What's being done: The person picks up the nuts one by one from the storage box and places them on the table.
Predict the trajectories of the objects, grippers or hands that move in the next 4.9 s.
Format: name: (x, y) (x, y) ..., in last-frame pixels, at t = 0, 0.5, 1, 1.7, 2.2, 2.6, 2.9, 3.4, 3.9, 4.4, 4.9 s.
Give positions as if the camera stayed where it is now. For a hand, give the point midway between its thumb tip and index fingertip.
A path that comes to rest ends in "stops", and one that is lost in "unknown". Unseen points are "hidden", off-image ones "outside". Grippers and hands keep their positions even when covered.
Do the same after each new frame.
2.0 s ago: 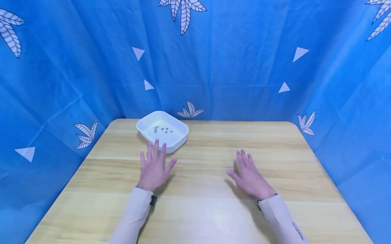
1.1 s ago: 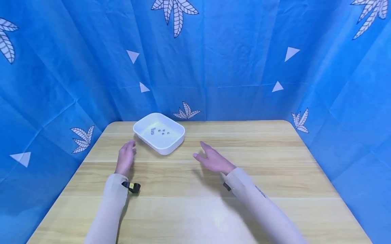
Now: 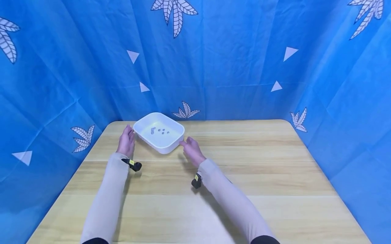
white plastic storage box: (159, 132) (159, 132) (159, 132) (161, 134) (164, 135) (167, 137) (169, 137) (171, 138) (171, 138) (171, 138) (172, 141)
left hand: (125, 127) (125, 125) (131, 124) (134, 126) (137, 130) (139, 133) (140, 135) (139, 137) (139, 132) (141, 135) (142, 140)
right hand: (182, 140) (177, 140) (172, 139) (174, 139) (179, 139) (183, 140) (186, 140) (191, 140) (193, 137) stops

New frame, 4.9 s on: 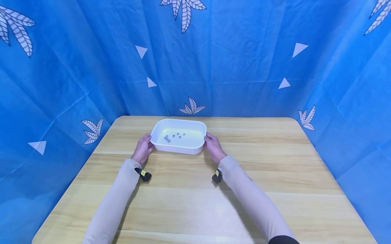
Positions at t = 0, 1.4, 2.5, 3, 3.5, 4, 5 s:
white plastic storage box: (178, 136) (184, 142) stops
left hand: (149, 134) (154, 141) (155, 132) (154, 132) unknown
right hand: (201, 133) (209, 138) (209, 139) (209, 139) (210, 138) (215, 132) (196, 123)

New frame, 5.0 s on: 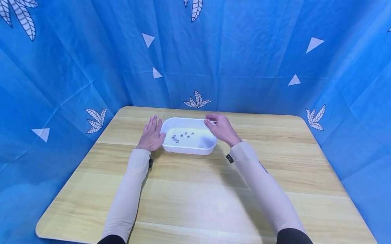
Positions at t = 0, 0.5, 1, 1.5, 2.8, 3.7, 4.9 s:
right hand: (202, 118) (191, 121) (183, 127) (176, 132) (174, 140) stops

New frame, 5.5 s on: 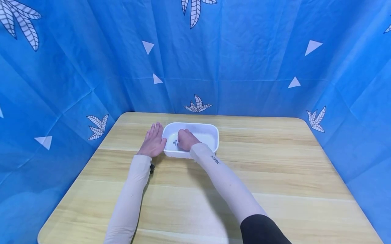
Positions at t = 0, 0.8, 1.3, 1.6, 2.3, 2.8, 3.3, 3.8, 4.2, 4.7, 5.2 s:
small metal hex nut: hidden (176, 143) (177, 143) (177, 142) (179, 142) (182, 141) (184, 140) (187, 139) (189, 138) (192, 137) (197, 135)
right hand: (176, 144) (173, 145) (174, 143) (174, 143) (176, 142) (179, 141) (182, 140) (185, 139) (187, 138) (189, 136) (195, 135)

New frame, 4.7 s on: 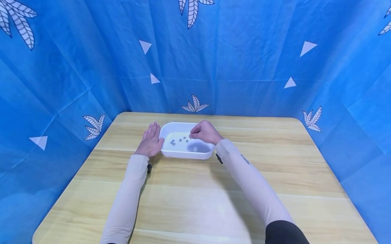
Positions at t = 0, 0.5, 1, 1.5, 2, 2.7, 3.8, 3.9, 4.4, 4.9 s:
small metal hex nut: (189, 136) (195, 135) (201, 133) (207, 132) (215, 132) (220, 140) (221, 147) stops
right hand: (187, 136) (193, 134) (199, 134) (205, 132) (213, 131) (218, 139) (219, 147) stops

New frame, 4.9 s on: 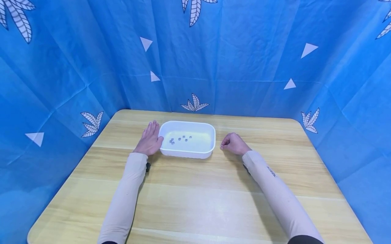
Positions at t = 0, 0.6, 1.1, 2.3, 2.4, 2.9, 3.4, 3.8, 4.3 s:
right hand: (219, 147) (219, 147) (217, 136) (191, 136) (188, 137) (179, 141) (176, 142) (174, 143) (171, 144)

